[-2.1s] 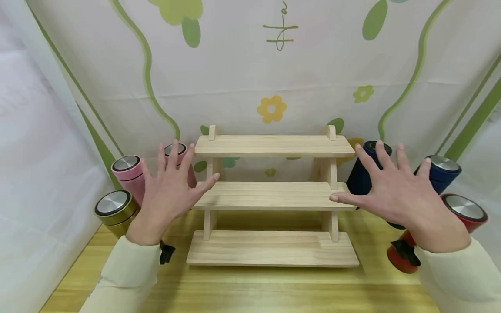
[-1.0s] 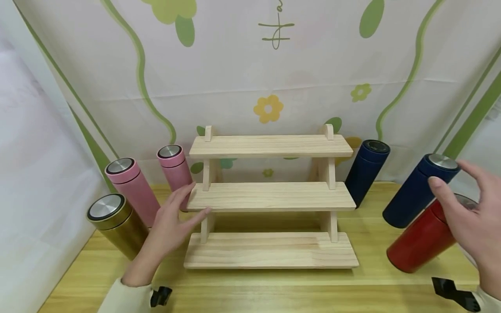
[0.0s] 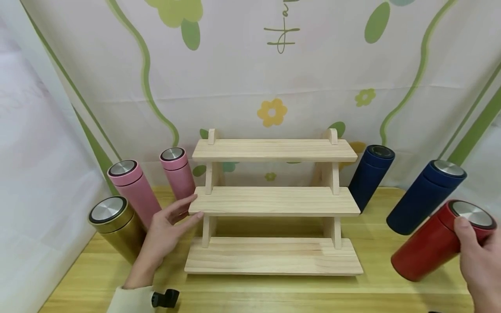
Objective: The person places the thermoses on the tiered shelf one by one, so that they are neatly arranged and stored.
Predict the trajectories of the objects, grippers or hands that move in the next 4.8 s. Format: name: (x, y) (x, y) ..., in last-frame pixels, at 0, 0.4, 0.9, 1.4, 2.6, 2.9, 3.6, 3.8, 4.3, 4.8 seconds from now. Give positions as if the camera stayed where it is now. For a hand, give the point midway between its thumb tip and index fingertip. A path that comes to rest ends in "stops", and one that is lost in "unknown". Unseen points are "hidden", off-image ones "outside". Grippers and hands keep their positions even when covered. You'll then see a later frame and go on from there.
red thermos: (440, 241) (435, 237) (440, 242) (445, 243) (446, 244) (448, 242) (453, 240) (448, 237) (448, 218) (435, 196)
right hand: (470, 217) (454, 216) (449, 222) (426, 225) (426, 224) (427, 224) (425, 218) (422, 216) (406, 198) (397, 179)

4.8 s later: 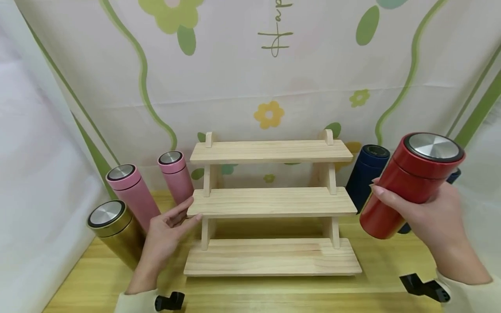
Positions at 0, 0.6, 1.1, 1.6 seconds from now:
red thermos: (409, 184) (388, 156) (368, 138) (334, 125)
right hand: (392, 177) (370, 150) (352, 132) (318, 116)

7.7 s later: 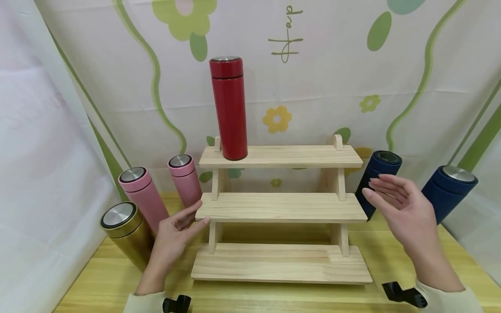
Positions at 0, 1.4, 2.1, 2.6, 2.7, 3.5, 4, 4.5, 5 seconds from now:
blue thermos with silver lid top: (443, 194) (443, 194) (436, 204) (436, 204) (436, 203) (437, 202) (438, 203) (445, 199) (452, 194)
right hand: (376, 183) (457, 211) (437, 212) (433, 214) (432, 214) (431, 213) (432, 213) (436, 209) (443, 200)

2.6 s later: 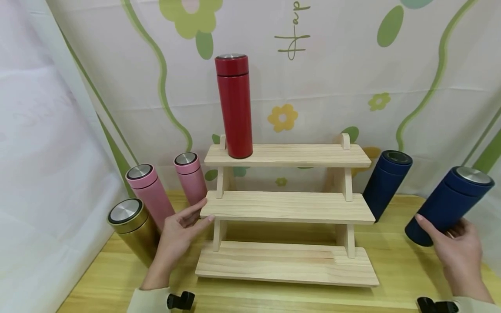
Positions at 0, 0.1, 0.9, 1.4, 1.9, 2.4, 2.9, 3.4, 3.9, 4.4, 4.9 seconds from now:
blue thermos with silver lid top: (449, 206) (448, 206) (449, 204) (450, 206) (457, 202) (464, 196) (466, 190) (463, 185) (457, 174) (447, 167) (428, 151)
right hand: (445, 217) (444, 217) (442, 216) (444, 216) (449, 211) (456, 203) (457, 200) (449, 195) (437, 185) (424, 181) (405, 167)

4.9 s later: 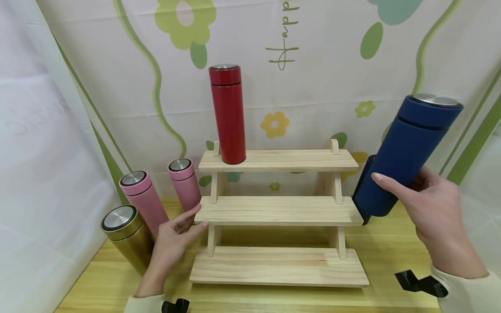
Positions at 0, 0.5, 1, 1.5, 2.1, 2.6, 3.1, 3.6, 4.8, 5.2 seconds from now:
blue thermos with silver lid top: (407, 154) (385, 133) (360, 115) (336, 109) (331, 111) stops
right hand: (389, 170) (368, 151) (347, 129) (327, 121) (324, 121) (323, 121) (326, 126) (342, 134) (373, 191) (377, 198)

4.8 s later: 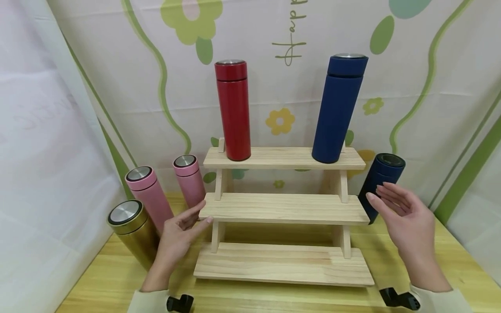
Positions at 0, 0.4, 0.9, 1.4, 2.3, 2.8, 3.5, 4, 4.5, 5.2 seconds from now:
blue thermos with dark lid top: (379, 182) (379, 182) (379, 182) (379, 182) (377, 185) (378, 186) (388, 192) (395, 195) (401, 199) (410, 194)
right hand: (380, 190) (384, 198) (389, 201) (387, 193) (375, 191) (376, 191) (384, 198) (391, 203) (398, 208) (406, 199)

